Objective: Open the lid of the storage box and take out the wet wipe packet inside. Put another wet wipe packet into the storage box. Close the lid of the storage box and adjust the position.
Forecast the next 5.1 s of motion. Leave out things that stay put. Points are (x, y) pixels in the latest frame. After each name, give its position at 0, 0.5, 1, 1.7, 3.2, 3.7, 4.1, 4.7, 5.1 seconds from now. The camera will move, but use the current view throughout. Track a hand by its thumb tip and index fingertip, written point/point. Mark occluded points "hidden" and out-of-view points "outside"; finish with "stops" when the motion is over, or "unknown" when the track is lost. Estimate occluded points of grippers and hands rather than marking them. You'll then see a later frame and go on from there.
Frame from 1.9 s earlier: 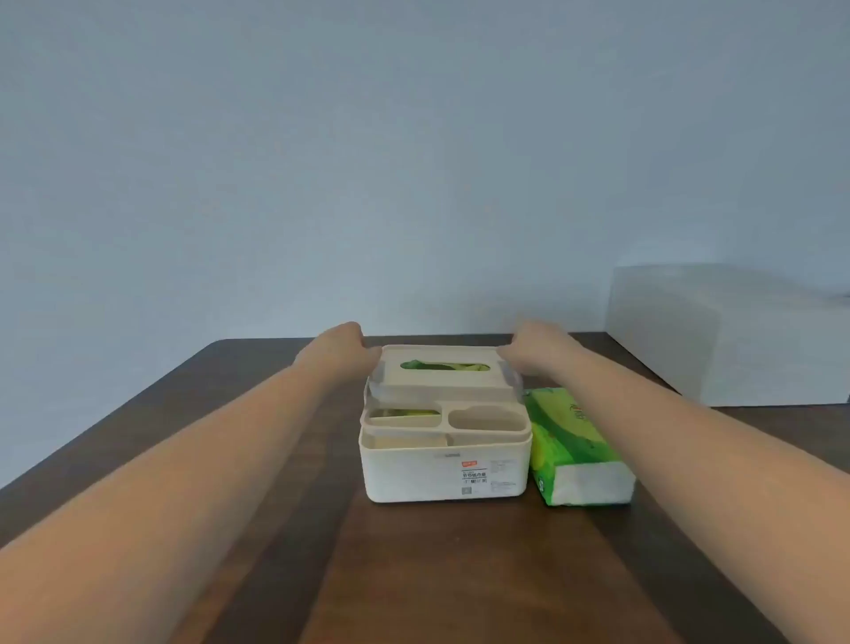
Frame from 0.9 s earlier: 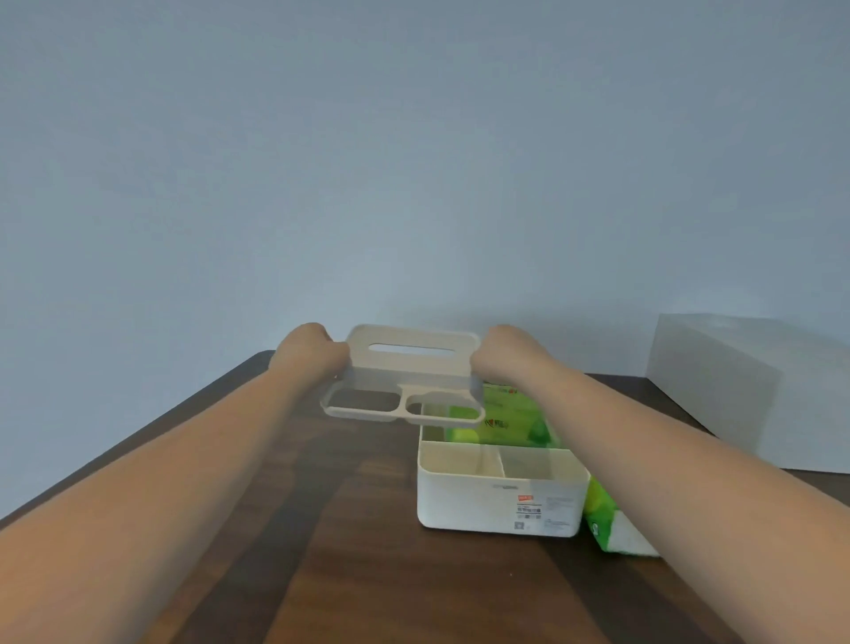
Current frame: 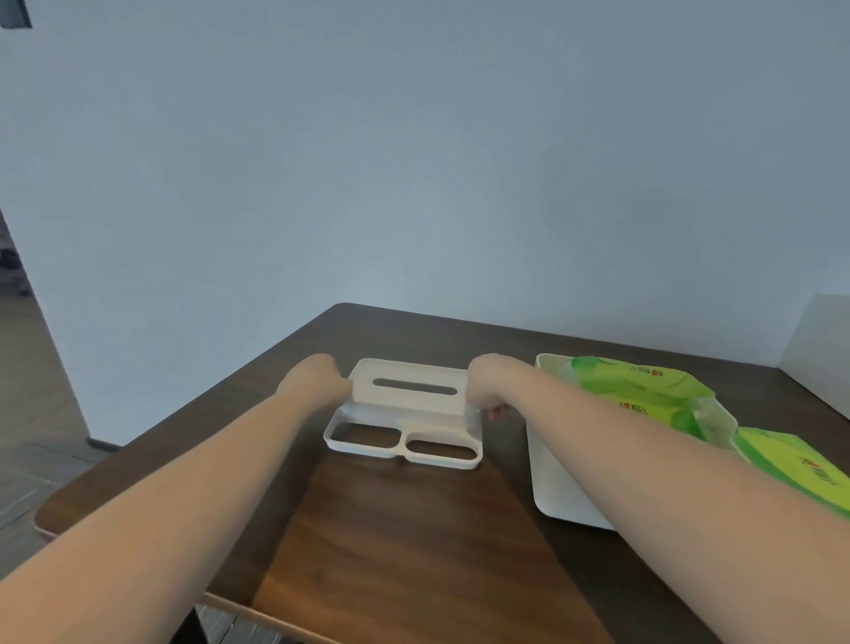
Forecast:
white slotted storage box lid: (408, 413) (450, 412) (450, 412) (450, 412) (450, 412) (450, 412) (423, 411) (410, 399) (475, 358)
crumpled green wet wipe packet: (640, 396) (640, 396) (640, 396) (649, 405) (513, 353) stops
plump green wet wipe packet: (797, 469) (797, 469) (797, 469) (822, 528) (649, 399) (621, 387) stops
left hand: (336, 385)/(332, 389) (368, 362)/(369, 366) (548, 345)/(533, 355) (564, 371)/(569, 377) (457, 347)/(462, 342) (434, 342)/(436, 344) (377, 367)/(365, 365) (360, 373)/(356, 373) (389, 335)/(379, 333)
right hand: (484, 397)/(492, 408) (500, 368)/(498, 388) (698, 360)/(701, 371) (733, 468)/(753, 438) (621, 422)/(562, 338) (559, 343)/(548, 328) (473, 370)/(476, 369) (468, 372)/(464, 376) (544, 368)/(549, 351)

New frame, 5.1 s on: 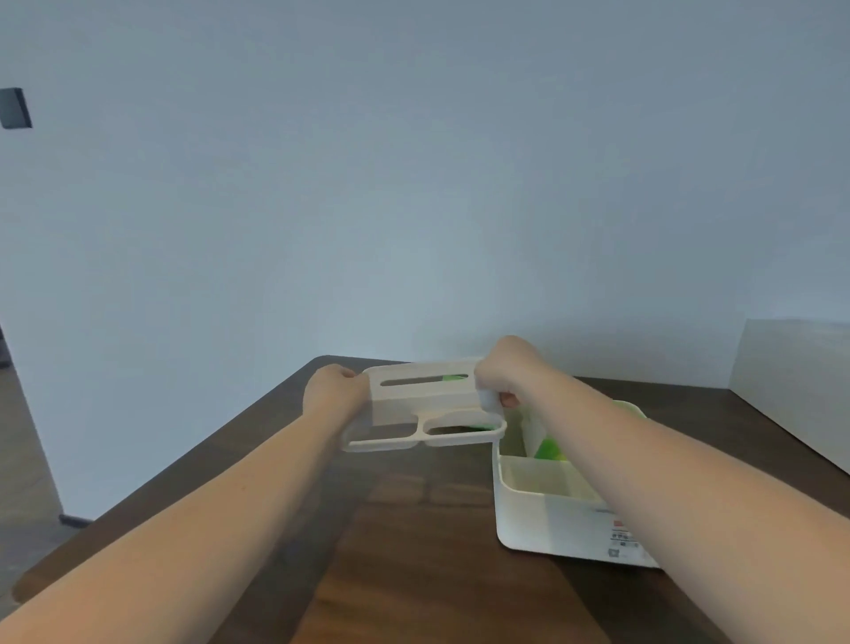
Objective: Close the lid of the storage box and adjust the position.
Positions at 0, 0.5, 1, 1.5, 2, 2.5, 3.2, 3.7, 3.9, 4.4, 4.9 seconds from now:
white slotted storage box lid: (425, 404) (609, 432) (619, 441) (613, 440) (634, 451) (640, 460) (652, 475) (679, 459) (725, 435) (748, 366) (743, 361)
white plastic storage box: (564, 502) (564, 502) (564, 502) (564, 502) (564, 502) (564, 502) (572, 505) (593, 494) (640, 481) (708, 423) (719, 416)
plump green wet wipe packet: (549, 444) (549, 444) (549, 444) (549, 444) (549, 444) (549, 444) (577, 423) (599, 414) (644, 402) (705, 360) (713, 358)
left hand: (358, 387)/(347, 386) (495, 378)/(497, 391) (489, 409)/(507, 414) (484, 408)/(502, 413) (511, 404)/(511, 433) (513, 455)/(513, 474) (504, 455)/(502, 494) (520, 451)/(516, 468) (571, 434)/(569, 455) (645, 387)/(646, 398) (659, 382)/(660, 391)
right hand: (499, 407)/(498, 392) (649, 416)/(658, 422) (659, 433)/(661, 436) (655, 429)/(650, 431) (637, 421)/(655, 460) (665, 480)/(658, 484) (673, 486)/(671, 505) (700, 512)/(703, 498) (745, 505)/(762, 491) (789, 419)/(789, 411) (799, 407)/(799, 405)

